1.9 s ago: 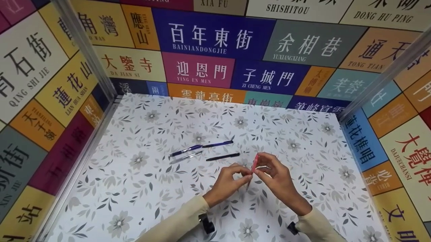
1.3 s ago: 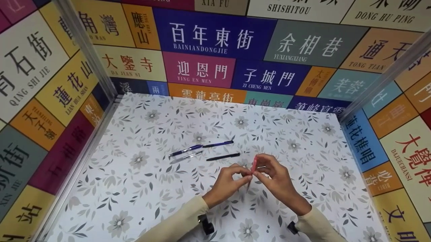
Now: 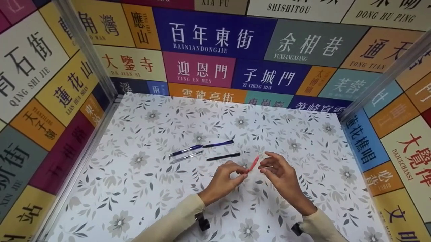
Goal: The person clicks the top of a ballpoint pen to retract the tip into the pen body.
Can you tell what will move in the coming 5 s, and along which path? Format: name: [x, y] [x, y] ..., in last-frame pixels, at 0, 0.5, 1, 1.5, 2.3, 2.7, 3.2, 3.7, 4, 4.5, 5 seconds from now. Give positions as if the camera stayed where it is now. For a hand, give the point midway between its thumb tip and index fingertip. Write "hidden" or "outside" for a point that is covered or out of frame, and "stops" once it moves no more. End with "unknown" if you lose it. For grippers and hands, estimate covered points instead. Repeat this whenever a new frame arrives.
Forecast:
red and clear pen: [249, 171] [239, 173] [231, 173] [228, 173] [224, 172] stops
left hand: [252, 170] [244, 172] [238, 171] [233, 171] [229, 169] [227, 169] [229, 167] [231, 162] [230, 159] [228, 150] [227, 143]
right hand: [267, 159] [272, 163] [277, 161] [282, 162] [285, 164] [285, 164] [284, 165] [284, 167] stops

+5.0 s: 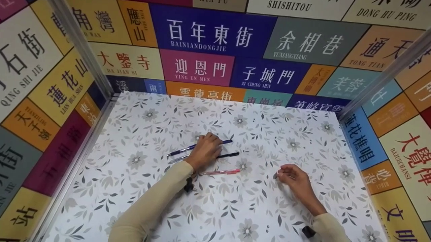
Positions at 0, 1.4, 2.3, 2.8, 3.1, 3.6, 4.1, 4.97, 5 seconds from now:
dark blue ballpoint pen: [220, 143] [219, 142] [222, 142] [225, 144] [225, 145] [228, 150] [232, 154] [237, 160] [238, 160]
left hand: [226, 143] [222, 140] [228, 140] [230, 143] [231, 144] [234, 147] [237, 151] [242, 156] [242, 157]
right hand: [284, 169] [294, 167] [293, 166] [291, 165] [287, 165] [282, 163] [280, 162] [275, 162] [274, 162]

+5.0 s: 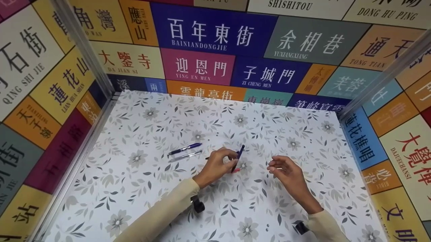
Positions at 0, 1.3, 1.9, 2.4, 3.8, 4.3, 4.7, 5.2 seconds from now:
dark blue ballpoint pen: [238, 159] [250, 171] [254, 172] [254, 173] [254, 175] [254, 173] stops
left hand: [242, 155] [255, 167] [259, 170] [259, 170] [259, 174] [259, 172] stops
right hand: [275, 161] [263, 159] stops

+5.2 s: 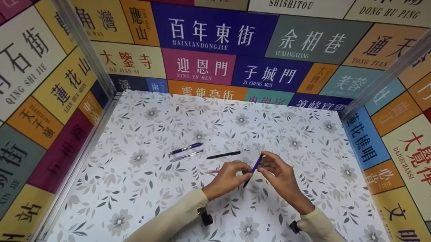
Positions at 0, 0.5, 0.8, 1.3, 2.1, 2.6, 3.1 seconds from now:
dark blue ballpoint pen: [253, 171] [249, 169] [245, 166] [236, 160] [226, 151] [222, 145] [222, 144]
left hand: [257, 171] [253, 169] [249, 167] [241, 159] [231, 150] [227, 144] [226, 142]
right hand: [263, 158] [266, 159] [269, 161] [279, 162] [288, 163] stops

